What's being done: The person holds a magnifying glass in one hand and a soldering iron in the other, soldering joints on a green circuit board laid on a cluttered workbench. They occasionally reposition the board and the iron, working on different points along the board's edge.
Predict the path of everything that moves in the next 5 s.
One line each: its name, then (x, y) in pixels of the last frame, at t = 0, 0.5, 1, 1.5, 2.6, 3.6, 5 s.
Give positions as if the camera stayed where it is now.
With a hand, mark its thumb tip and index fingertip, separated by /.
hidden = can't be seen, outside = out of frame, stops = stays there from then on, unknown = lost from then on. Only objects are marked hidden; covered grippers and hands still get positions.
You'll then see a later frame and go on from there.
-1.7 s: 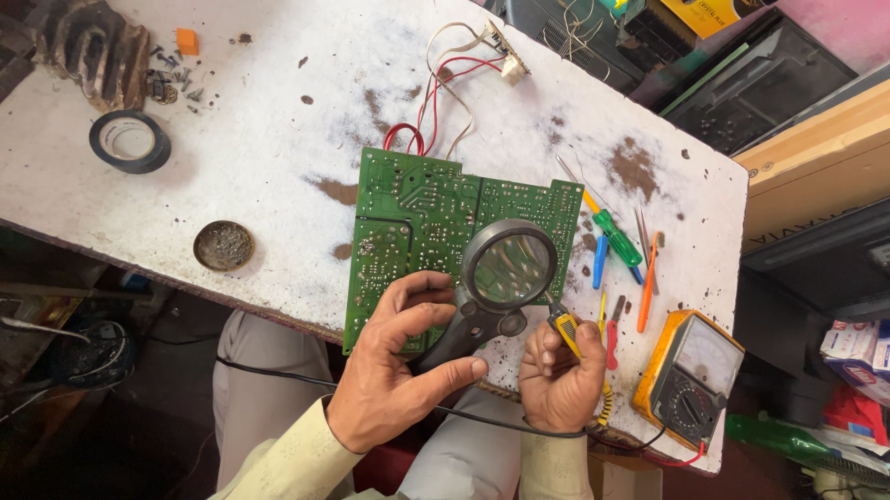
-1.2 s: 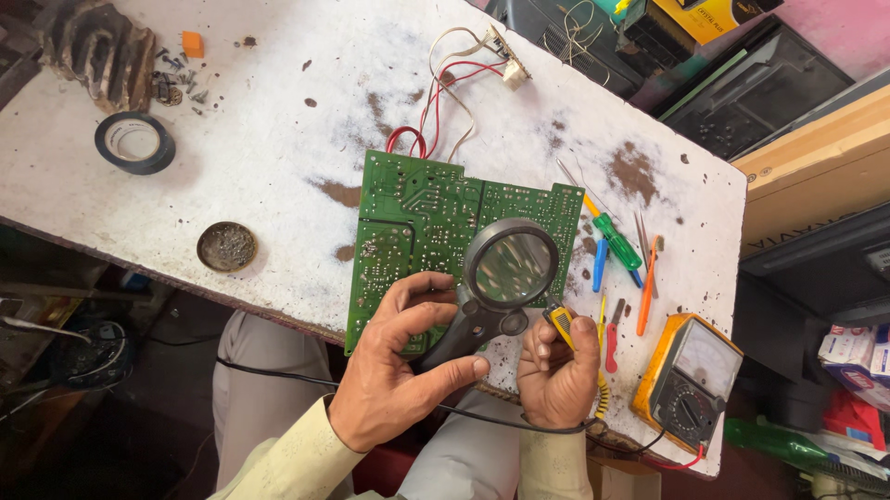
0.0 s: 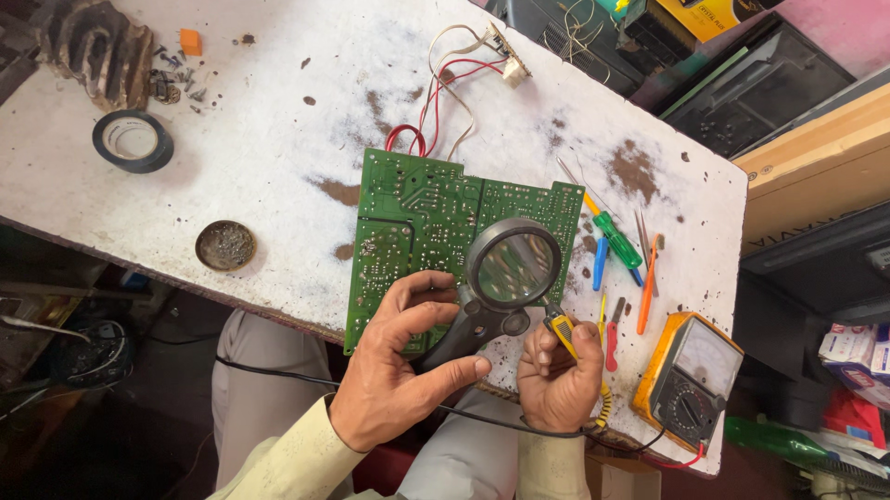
black magnifying glass: (496, 290) (497, 291) (493, 293) (452, 319) (440, 322) (436, 312) (198, 305)
yellow soldering iron: (563, 329) (562, 329) (575, 339) (593, 454) (581, 432) (576, 429) (578, 412)
left hand: (484, 371)/(464, 322) (482, 371)/(464, 322) (477, 376)/(463, 328) (441, 398)/(434, 352) (433, 402)/(425, 353) (430, 393)/(426, 348) (212, 356)/(226, 340)
right hand: (585, 331)/(574, 336) (585, 329)/(571, 335) (598, 339)/(579, 343) (614, 467)/(594, 452) (611, 442)/(580, 429) (605, 437)/(576, 430) (602, 429)/(590, 415)

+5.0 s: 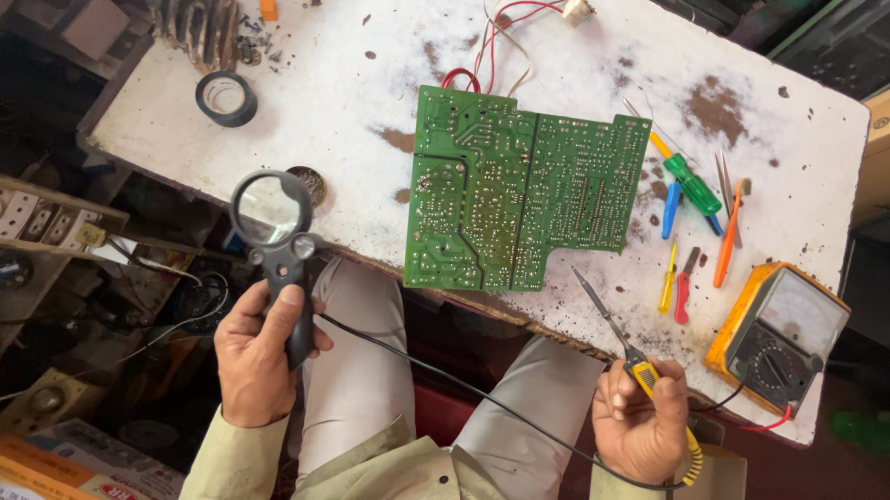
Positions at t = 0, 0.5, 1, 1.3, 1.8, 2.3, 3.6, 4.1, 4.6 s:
black magnifying glass: (281, 250) (455, 284) (480, 295) (480, 293) (485, 298) (503, 299) (518, 298) (517, 296) (502, 296)
yellow soldering iron: (642, 372) (629, 332) (624, 338) (617, 338) (613, 339) (622, 335) (615, 340) (619, 343) (605, 362)
left hand: (293, 294)/(304, 283) (446, 353)/(441, 320) (473, 364)/(469, 321) (472, 368)/(471, 323) (477, 370)/(475, 319) (494, 371)/(484, 327) (505, 371)/(493, 327) (503, 369)/(493, 325) (491, 369)/(486, 322)
right hand: (670, 390)/(656, 375) (654, 344)/(643, 332) (647, 344)/(633, 335) (641, 344)/(628, 335) (634, 342)/(626, 330) (644, 342)/(631, 331) (634, 345)/(629, 332) (637, 352)/(635, 337) (615, 366)/(620, 352)

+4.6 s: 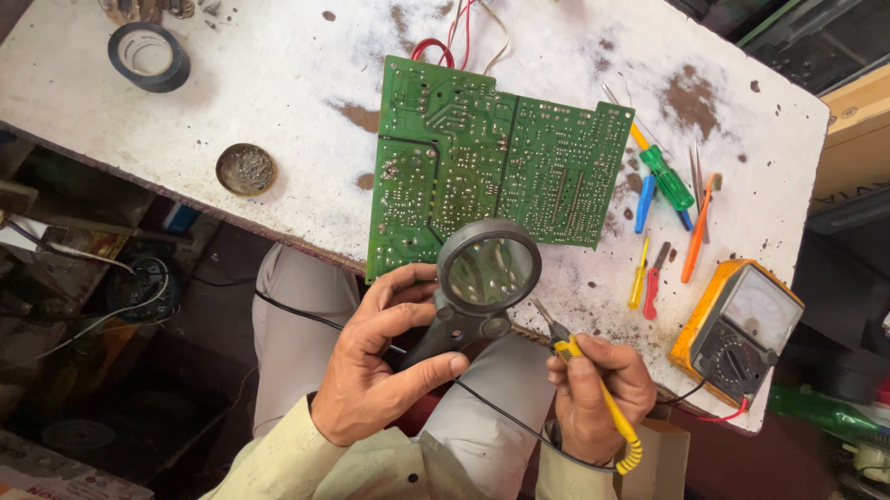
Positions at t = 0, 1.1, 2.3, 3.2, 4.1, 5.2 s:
black magnifying glass: (473, 292) (477, 292) (476, 293) (477, 294) (453, 295) (478, 294)
yellow soldering iron: (573, 356) (561, 355) (569, 354) (562, 352) (667, 338) (561, 312)
small yellow screwdriver: (640, 275) (640, 275) (640, 275) (640, 275) (640, 275) (497, 279)
left hand: (460, 370)/(456, 319) (463, 370)/(459, 320) (463, 372)/(458, 321) (463, 372)/(458, 321) (441, 369)/(435, 319) (463, 371)/(458, 320)
right hand: (582, 360)/(588, 346) (553, 353)/(563, 334) (567, 351)/(574, 338) (564, 351)/(570, 338) (673, 361)/(676, 328) (520, 314)/(555, 311)

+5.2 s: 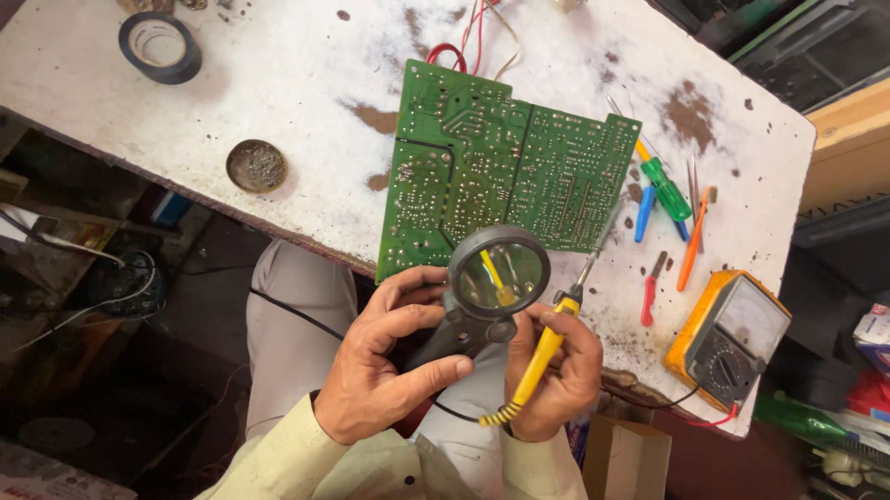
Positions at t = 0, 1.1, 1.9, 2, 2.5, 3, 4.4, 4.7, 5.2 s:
yellow soldering iron: (560, 317) (556, 318) (550, 317) (550, 318) (665, 349) (601, 376) (557, 366) stops
small yellow screwdriver: (499, 283) (504, 285) (501, 289) (501, 289) (624, 306) stops
right hand: (520, 319)/(555, 316) (513, 318)/(549, 313) (495, 324)/(541, 316) (498, 325)/(543, 318) (622, 334)/(659, 342) (613, 389)/(620, 365) (559, 374)/(567, 355) stops

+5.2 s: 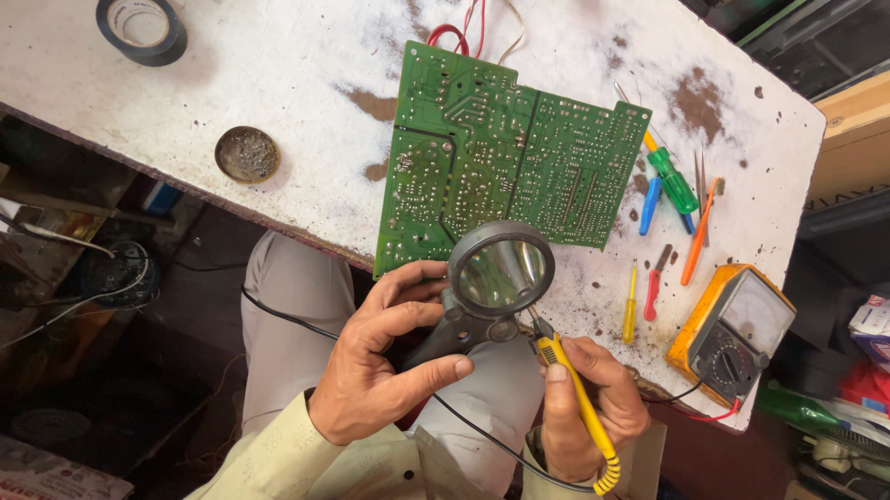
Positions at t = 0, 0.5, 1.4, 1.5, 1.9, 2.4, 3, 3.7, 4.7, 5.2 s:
yellow soldering iron: (556, 360) (559, 356) (558, 352) (558, 352) (568, 357) (626, 350) (664, 341) (653, 340) (575, 300) (566, 292)
small yellow screwdriver: (630, 306) (630, 306) (630, 306) (630, 306) (630, 306) (630, 306) (630, 306) (633, 289) (524, 287) (513, 283)
right hand: (562, 369)/(569, 350) (563, 367)/(572, 348) (562, 363)/(572, 344) (562, 362)/(572, 343) (575, 367)/(583, 348) (680, 374)/(627, 344) (676, 379)/(667, 344) (626, 309)/(648, 309) (516, 312)/(572, 297) (512, 305)/(560, 287)

